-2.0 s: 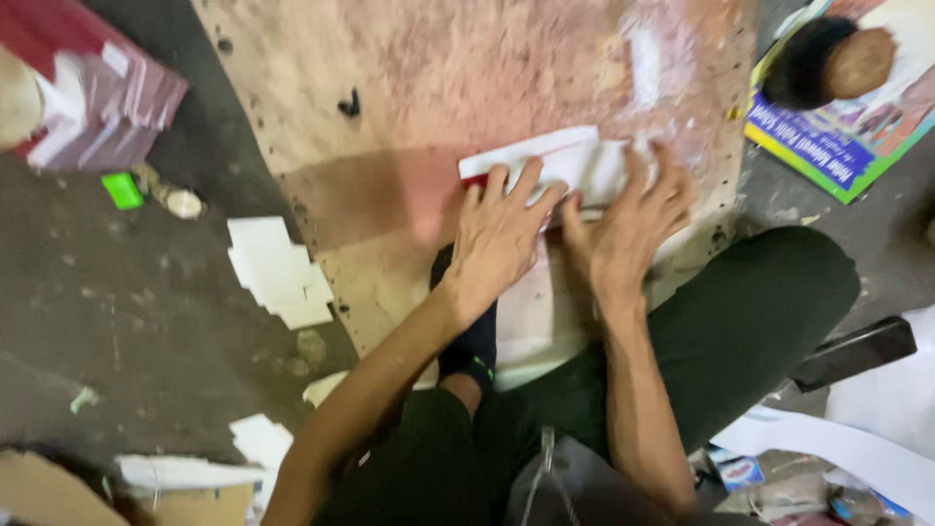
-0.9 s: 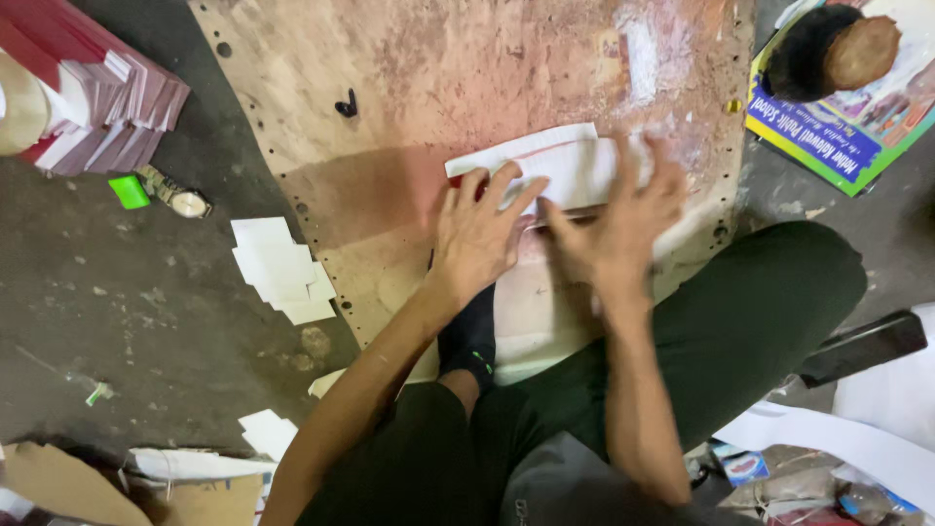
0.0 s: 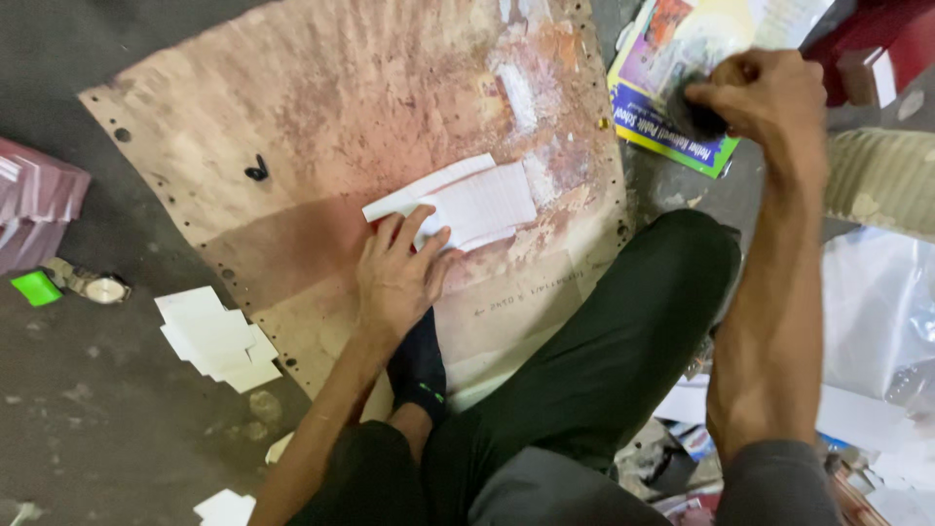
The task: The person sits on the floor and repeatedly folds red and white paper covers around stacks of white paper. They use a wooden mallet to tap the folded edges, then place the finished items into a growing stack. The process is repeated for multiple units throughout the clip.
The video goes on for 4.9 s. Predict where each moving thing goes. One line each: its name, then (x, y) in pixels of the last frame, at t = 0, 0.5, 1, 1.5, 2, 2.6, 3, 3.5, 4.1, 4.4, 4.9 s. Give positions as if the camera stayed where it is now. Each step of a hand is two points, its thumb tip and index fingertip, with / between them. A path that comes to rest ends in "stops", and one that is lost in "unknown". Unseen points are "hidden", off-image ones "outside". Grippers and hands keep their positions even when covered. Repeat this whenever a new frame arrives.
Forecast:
round wooden mallet with dark head: (709, 96) (498, 205) (451, 248) (451, 231) (497, 202) (648, 77) (468, 225) (459, 255) (495, 228) (517, 223) (536, 237)
stack of red and white paper covers: (457, 206) (448, 214) (443, 209) (433, 219) (437, 227) (438, 232) (443, 223) (445, 212) (452, 238) (450, 234) (442, 227)
left hand: (450, 262)/(444, 240) (445, 265)/(415, 210) (424, 272)/(390, 199) (442, 279)/(405, 217) (429, 288)/(460, 247) (422, 282)/(453, 240) (442, 274)/(402, 210) (428, 268)/(397, 200) (417, 268)/(447, 220) (428, 278)/(467, 236) (429, 271)/(460, 233)
right hand: (693, 95)/(726, 76) (522, 211)/(536, 165) (440, 246)/(450, 206) (451, 250)/(459, 213) (497, 221)/(507, 191) (654, 112)/(664, 95) (499, 238)/(505, 194) (444, 251)/(454, 214) (483, 222)/(497, 189) (504, 217)/(516, 183) (523, 229)/(524, 196)

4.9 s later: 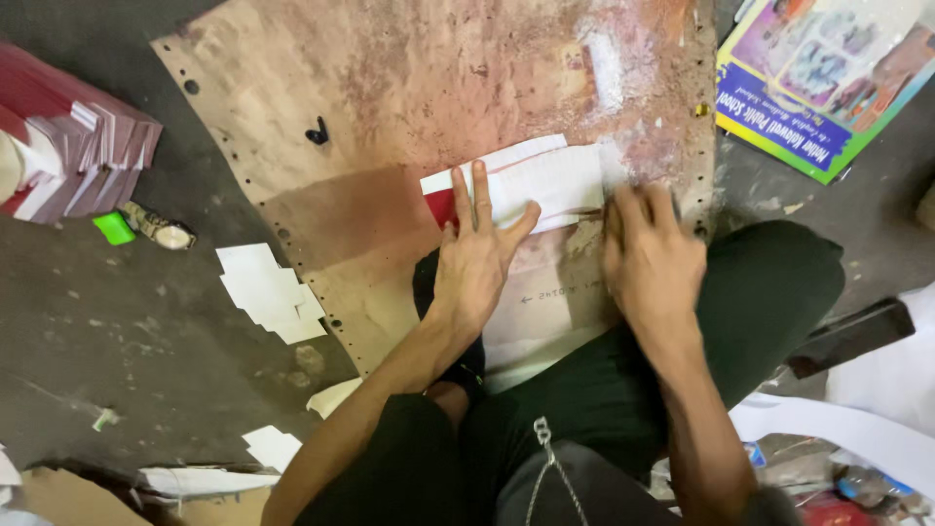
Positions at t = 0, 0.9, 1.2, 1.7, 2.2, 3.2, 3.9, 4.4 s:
round wooden mallet with dark head: (625, 219) (591, 205) (561, 178) (666, 205) (713, 107) stops
stack of red and white paper covers: (517, 187) (513, 192) (510, 205) (521, 201) (538, 204) (540, 194) (535, 207) (561, 187)
left hand: (494, 234)/(536, 198) (492, 247)/(531, 206) (488, 236)/(514, 180) (507, 240)/(497, 188) (502, 230)/(503, 213) (493, 216)/(512, 176) (436, 216)/(423, 181) (514, 174)/(540, 127)
right hand: (611, 207)/(621, 168) (589, 211)/(624, 191) (532, 165)/(572, 116) (626, 186)/(677, 158) (595, 240)/(576, 178) (552, 278)/(547, 236) (546, 249)/(573, 171) (564, 256)/(628, 202)

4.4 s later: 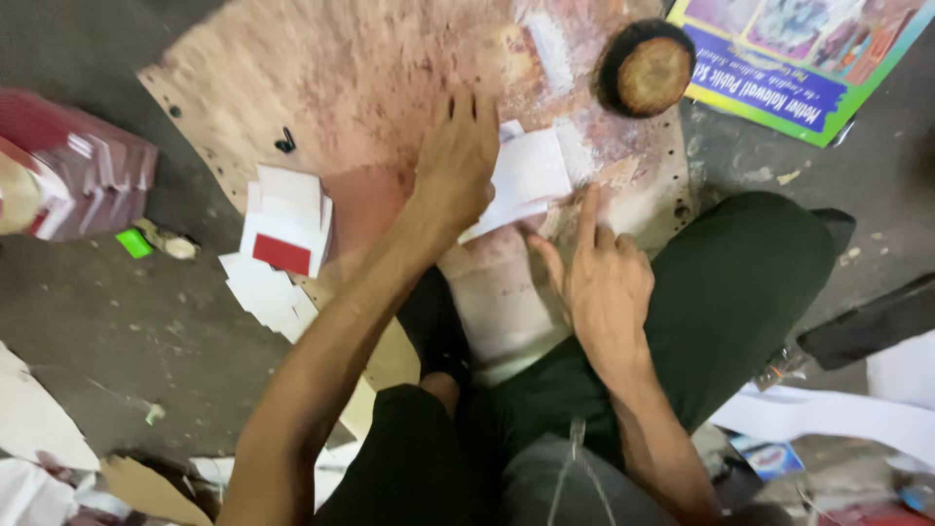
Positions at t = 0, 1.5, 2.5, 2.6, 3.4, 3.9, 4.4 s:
stack of red and white paper covers: (519, 175) (456, 241) (432, 240) (380, 216) (434, 234) (367, 231) (342, 214)
stack of red and white paper covers: (286, 222) (286, 222) (286, 222) (286, 222) (286, 222) (286, 222) (276, 260)
left hand: (468, 169)/(485, 118) (443, 268)/(436, 238) (398, 279)/(383, 235) (391, 275)/(377, 233) (398, 268)/(378, 232) (346, 267)/(322, 229) (279, 287)/(273, 261)
right hand: (526, 248)/(581, 185) (458, 263)/(474, 234) (477, 244)/(478, 226) (469, 250)/(474, 236) (460, 256)/(457, 234) (445, 261)/(454, 231) (379, 223)/(382, 194)

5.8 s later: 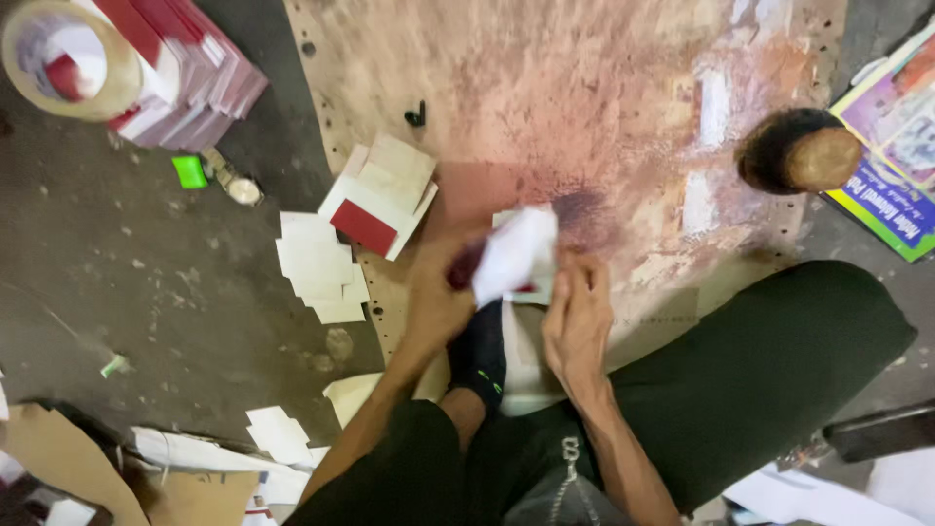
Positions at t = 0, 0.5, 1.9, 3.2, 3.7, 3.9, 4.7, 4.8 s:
stack of red and white paper covers: (508, 254) (483, 224) (478, 223) (501, 255) (490, 225) (503, 248) (480, 191) (489, 246)
left hand: (464, 260)/(451, 230) (465, 245)/(461, 213) (442, 235)/(433, 198) (462, 253)/(450, 226) (463, 234)/(449, 213) (459, 239)/(445, 219) (471, 238)/(463, 218) (469, 231)/(464, 214)
right hand: (551, 258)/(547, 241) (542, 256)/(537, 236) (557, 267)/(587, 246) (534, 253)/(532, 237) (538, 250)/(539, 229) stops

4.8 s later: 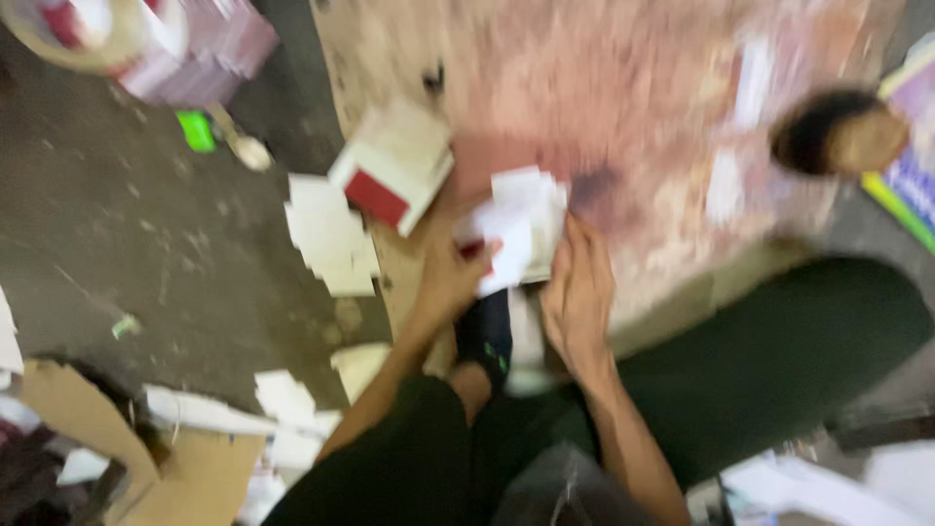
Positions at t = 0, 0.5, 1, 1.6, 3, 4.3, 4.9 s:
stack of red and white paper covers: (504, 241) (506, 244) (510, 237) (502, 196) (483, 204) (458, 208) (499, 220)
left hand: (485, 225)/(479, 207) (484, 222)/(474, 198) (473, 243)/(464, 213) (474, 234)/(467, 211) (476, 234)/(468, 215) (446, 231)/(433, 213) (485, 242)/(481, 226)
right hand: (551, 247)/(554, 223) (550, 253)/(551, 226) (545, 247)/(546, 227) (539, 256)/(541, 239) (530, 264)/(537, 240) (547, 292)/(544, 269) (542, 289)/(549, 263)

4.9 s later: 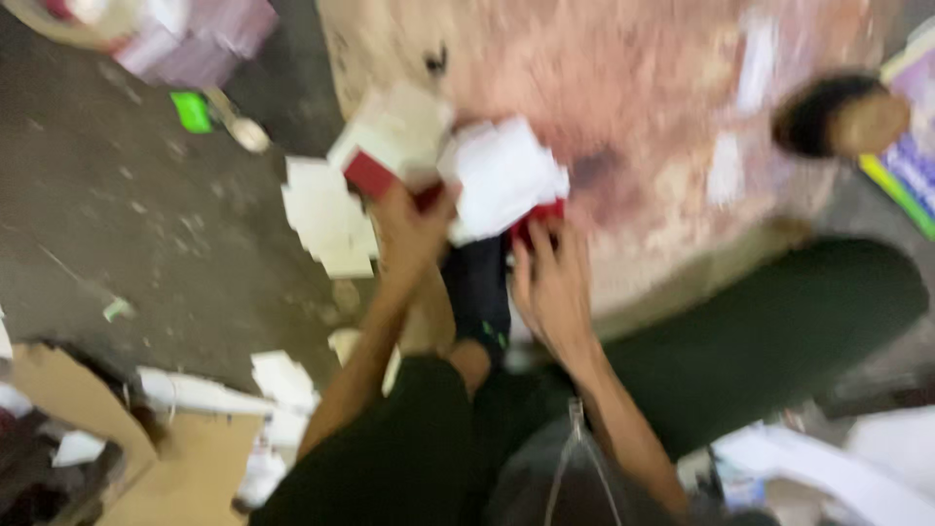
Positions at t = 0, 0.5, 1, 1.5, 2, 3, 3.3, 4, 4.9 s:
stack of red and white paper covers: (494, 180) (496, 190) (495, 182) (493, 163) (504, 182) (508, 219) (510, 223) (503, 171) (498, 183)
left hand: (479, 203)/(475, 186) (481, 208)/(469, 188) (476, 202)/(463, 174) (480, 192)/(466, 169) (477, 182)/(459, 161) (485, 193)/(471, 185) (492, 193)/(468, 186) (493, 194)/(476, 179) (484, 185)/(473, 172)
right hand: (539, 252)/(546, 225) (540, 249)/(541, 222) (540, 239)/(544, 213) (538, 232)/(543, 205) (537, 225)/(544, 201) (536, 231)/(543, 204) (535, 237)/(543, 202) (527, 240)/(539, 206) (510, 242)/(544, 212)

